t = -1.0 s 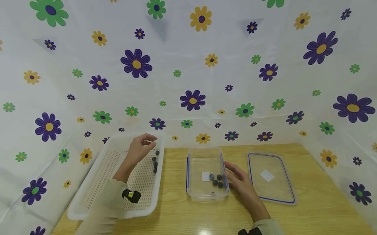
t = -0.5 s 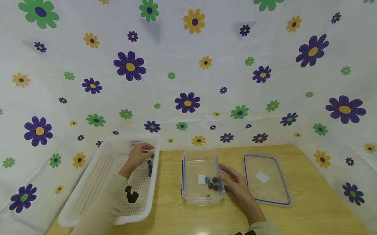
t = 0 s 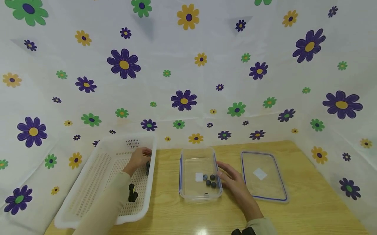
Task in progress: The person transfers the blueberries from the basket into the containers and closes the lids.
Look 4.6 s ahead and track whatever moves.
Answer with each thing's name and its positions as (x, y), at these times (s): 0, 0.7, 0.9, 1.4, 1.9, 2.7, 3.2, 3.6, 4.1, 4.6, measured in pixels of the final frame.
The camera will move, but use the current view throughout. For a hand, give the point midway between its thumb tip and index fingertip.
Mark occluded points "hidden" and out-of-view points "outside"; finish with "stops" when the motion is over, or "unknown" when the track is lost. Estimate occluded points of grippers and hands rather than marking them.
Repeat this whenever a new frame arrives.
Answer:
dark blueberry: (148, 152) (146, 147) (146, 145) (152, 146) (168, 153) (187, 166) (197, 189) stops
left hand: (154, 154) (149, 149) (149, 145) (158, 145) (176, 150) (193, 164) (196, 167) (196, 165) (160, 144) (139, 138)

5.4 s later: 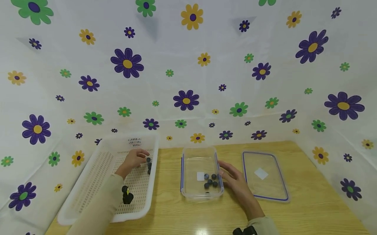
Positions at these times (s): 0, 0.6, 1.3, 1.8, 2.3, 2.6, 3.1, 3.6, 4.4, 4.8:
dark blueberry: (148, 159) (148, 160) (143, 148) (148, 143) (166, 152) (185, 160) (194, 171) (197, 188) stops
left hand: (150, 157) (150, 159) (147, 146) (153, 141) (171, 151) (188, 158) (196, 168) (194, 168) (148, 142) (148, 150)

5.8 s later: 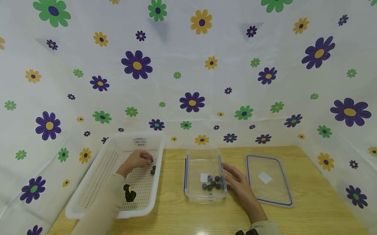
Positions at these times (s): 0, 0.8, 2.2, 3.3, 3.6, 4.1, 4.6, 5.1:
dark blueberry: (151, 161) (175, 153) (213, 159) stops
dark blueberry: (154, 168) (154, 168) (154, 168) (154, 168) (154, 168) (154, 164) (153, 151) (173, 149)
left hand: (154, 159) (177, 152) (193, 166) (156, 152) (158, 162) (157, 161) (156, 149) (176, 148)

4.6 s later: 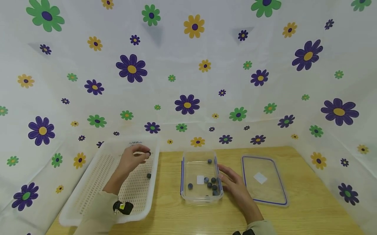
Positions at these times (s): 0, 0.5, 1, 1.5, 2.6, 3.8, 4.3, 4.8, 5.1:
dark blueberry: (148, 153) (168, 151) (196, 172) (196, 183) stops
dark blueberry: (149, 176) (149, 176) (149, 176) (149, 176) (149, 176) (149, 174) (143, 154) (158, 154) (179, 158)
left hand: (152, 151) (171, 150) (197, 170) (199, 175) (154, 152) (152, 173) (147, 154) (162, 154) (183, 158)

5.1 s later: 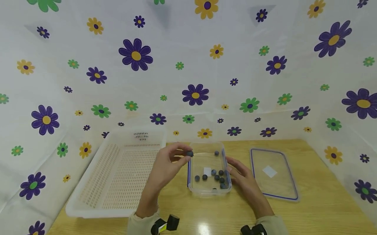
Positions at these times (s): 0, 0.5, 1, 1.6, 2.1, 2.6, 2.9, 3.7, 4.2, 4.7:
dark blueberry: (190, 154) (202, 158) (204, 165) (216, 159) stops
clear lid with blue seal: (273, 174) (273, 174) (273, 174) (273, 174) (273, 174) (273, 174) (274, 174) (273, 178) (274, 172) (260, 158)
left hand: (191, 153) (204, 158) (204, 160) (207, 159) (229, 163) (254, 165) (255, 168) (255, 175) (255, 171) (239, 158)
right hand: (227, 161) (228, 161) (227, 160) (228, 160) (258, 157) (285, 161) (292, 165) (290, 169) (290, 166) (279, 153)

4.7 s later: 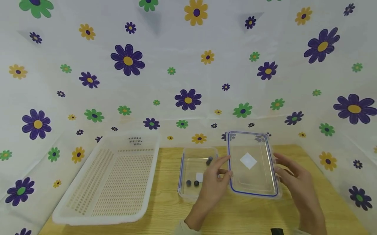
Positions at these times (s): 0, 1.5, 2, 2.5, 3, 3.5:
clear lid with blue seal: (252, 163) (207, 156) (201, 163) (201, 170) stops
left hand: (231, 163) (182, 151) (183, 158) (183, 164) (184, 164) (181, 162)
right hand: (272, 158) (231, 154) (219, 160) (218, 166) stops

